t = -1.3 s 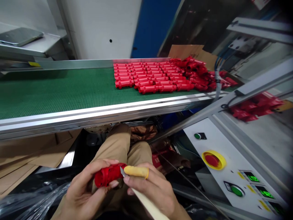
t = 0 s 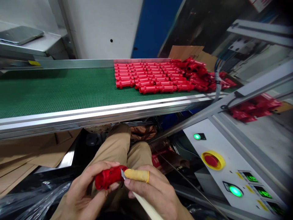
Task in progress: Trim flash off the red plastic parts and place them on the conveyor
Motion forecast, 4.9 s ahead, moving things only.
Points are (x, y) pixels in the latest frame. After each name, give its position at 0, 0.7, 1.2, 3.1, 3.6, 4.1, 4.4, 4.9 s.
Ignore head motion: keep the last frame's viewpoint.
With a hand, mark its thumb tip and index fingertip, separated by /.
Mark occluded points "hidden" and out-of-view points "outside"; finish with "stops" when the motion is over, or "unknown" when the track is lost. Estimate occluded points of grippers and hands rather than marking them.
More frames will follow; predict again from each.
red plastic tube part: (110, 177) (114, 173) (113, 168) (129, 83) (128, 85) (126, 88) stops
red plastic tube part: hidden hidden hidden hidden hidden (194, 130) (137, 158) (133, 162)
cream utility knife: (144, 203) (145, 200) (183, 185) hidden hidden (236, 185) (175, 175) (167, 177)
left hand: (112, 181)/(112, 168) (115, 175)/(111, 153) (111, 165)/(111, 146) (143, 81)/(142, 75) (211, 89)/(211, 85) (198, 134)/(191, 121) (139, 161)/(132, 151) (129, 159)/(124, 162)
right hand: (132, 193)/(126, 185) (133, 189)/(129, 189) (176, 201)/(163, 198) unknown

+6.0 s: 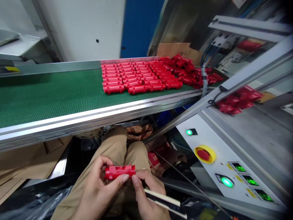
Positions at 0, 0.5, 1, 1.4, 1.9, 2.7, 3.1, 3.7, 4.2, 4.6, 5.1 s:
red plastic tube part: (120, 172) (120, 175) (116, 181) (113, 187) (113, 184) (115, 174) (114, 177) (113, 179) (116, 173) (109, 187) (109, 187)
cream utility knife: (160, 201) (162, 199) (154, 197) (155, 196) (149, 198) (149, 200) (147, 201) (136, 204) (193, 195) (152, 197) (146, 200)
left hand: (122, 165)/(113, 168) (109, 158)/(111, 165) (119, 168)/(125, 169) (117, 169)/(123, 180) (115, 167)/(123, 177) (113, 170)/(116, 164) (113, 170)/(118, 165) (113, 169)/(119, 166) (115, 166)/(120, 164) (112, 163)/(119, 178) (112, 164)/(117, 180)
right hand: (135, 176)/(131, 181) (136, 178)/(133, 186) (136, 187)/(133, 179) (130, 192)/(127, 184) (129, 190)/(127, 182) (129, 191)/(128, 180) (128, 188)/(125, 182) (128, 199)/(119, 189) (180, 205)/(162, 203) (128, 196)/(123, 186) (124, 194)/(122, 187)

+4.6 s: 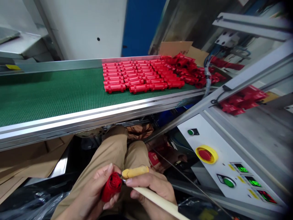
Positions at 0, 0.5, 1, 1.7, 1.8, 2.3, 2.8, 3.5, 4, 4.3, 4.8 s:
red plastic tube part: (111, 187) (111, 187) (112, 187) (115, 191) (113, 194) (112, 183) (112, 184) (112, 188) (118, 173) (118, 176) (118, 174)
cream utility knife: (155, 199) (149, 200) (148, 203) (163, 187) (158, 190) (149, 202) (146, 203) (159, 194) (144, 185) (142, 185) (160, 181)
left hand: (113, 162)/(120, 178) (114, 163)/(119, 180) (114, 166)/(120, 178) (122, 168)/(124, 186) (121, 167)/(122, 186) (113, 163)/(120, 177) (113, 164)/(120, 178) (116, 163)/(120, 178) (122, 173)/(124, 164) (122, 177)/(125, 168) (121, 175)/(124, 165)
right hand: (131, 196)/(126, 186) (126, 194)/(124, 187) (129, 200)/(128, 190) (135, 189)/(132, 181) (139, 203)/(134, 194) (130, 197)/(126, 183) (130, 194)/(125, 185) (143, 173)/(138, 167) (121, 181)/(126, 190) (120, 185)/(125, 193) (130, 180)/(127, 178)

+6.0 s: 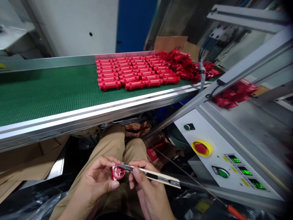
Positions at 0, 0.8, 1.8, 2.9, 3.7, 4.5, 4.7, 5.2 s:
red plastic tube part: (117, 172) (116, 173) (116, 176) (115, 176) (104, 184) (104, 184) (105, 181) (108, 183)
cream utility knife: (150, 175) (148, 196) (139, 204) hidden (154, 197) (141, 174) (140, 176) (154, 198)
left hand: (120, 180)/(113, 167) (118, 179)/(114, 167) (117, 181)/(115, 168) (112, 175)/(117, 166) (104, 162)/(114, 180) (105, 162)/(114, 179) (106, 161)/(114, 177) (112, 163)/(116, 179)
right hand: (134, 168)/(130, 166) (127, 192)/(125, 178) (126, 192)/(118, 189) unknown

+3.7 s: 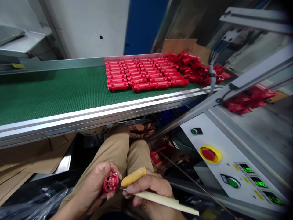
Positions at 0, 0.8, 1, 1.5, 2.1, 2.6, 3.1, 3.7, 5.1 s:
red plastic tube part: (111, 183) (111, 182) (112, 180) (114, 182) (115, 180) (118, 166) (117, 162) (117, 164) (117, 165)
cream utility knife: (161, 200) (148, 176) (146, 178) (161, 202) (151, 174) (148, 193) (148, 200) (150, 202) (154, 198)
left hand: (112, 161)/(120, 179) (112, 161)/(120, 178) (113, 160)/(120, 177) (119, 162)/(122, 179) (118, 163)/(122, 176) (121, 164)/(117, 148) (117, 153)/(115, 144) (118, 154)/(116, 146) (117, 155)/(117, 148)
right hand: (130, 206)/(128, 193) (139, 173)/(135, 174) (135, 174)/(133, 176) (128, 186)/(120, 185) (133, 168)/(134, 189) (131, 177)/(129, 184) (138, 195)/(132, 185) (137, 194)/(131, 189) (139, 190)/(135, 184)

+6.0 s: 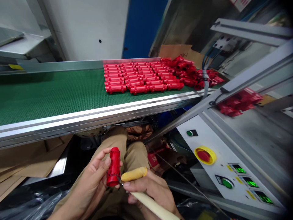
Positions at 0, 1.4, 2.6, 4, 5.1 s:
red plastic tube part: (114, 167) (116, 175) (110, 166) (111, 167) (111, 169)
cream utility knife: (151, 204) (138, 208) (140, 199) (164, 193) (161, 201)
left hand: (114, 156)/(115, 150) (119, 161)/(128, 160) (111, 164)/(103, 161) (111, 164)/(106, 153) (111, 169)/(106, 155)
right hand: (129, 197)/(125, 191) (120, 211)/(116, 209) (131, 192)/(125, 183) (135, 180)/(132, 177) (135, 182)/(131, 181)

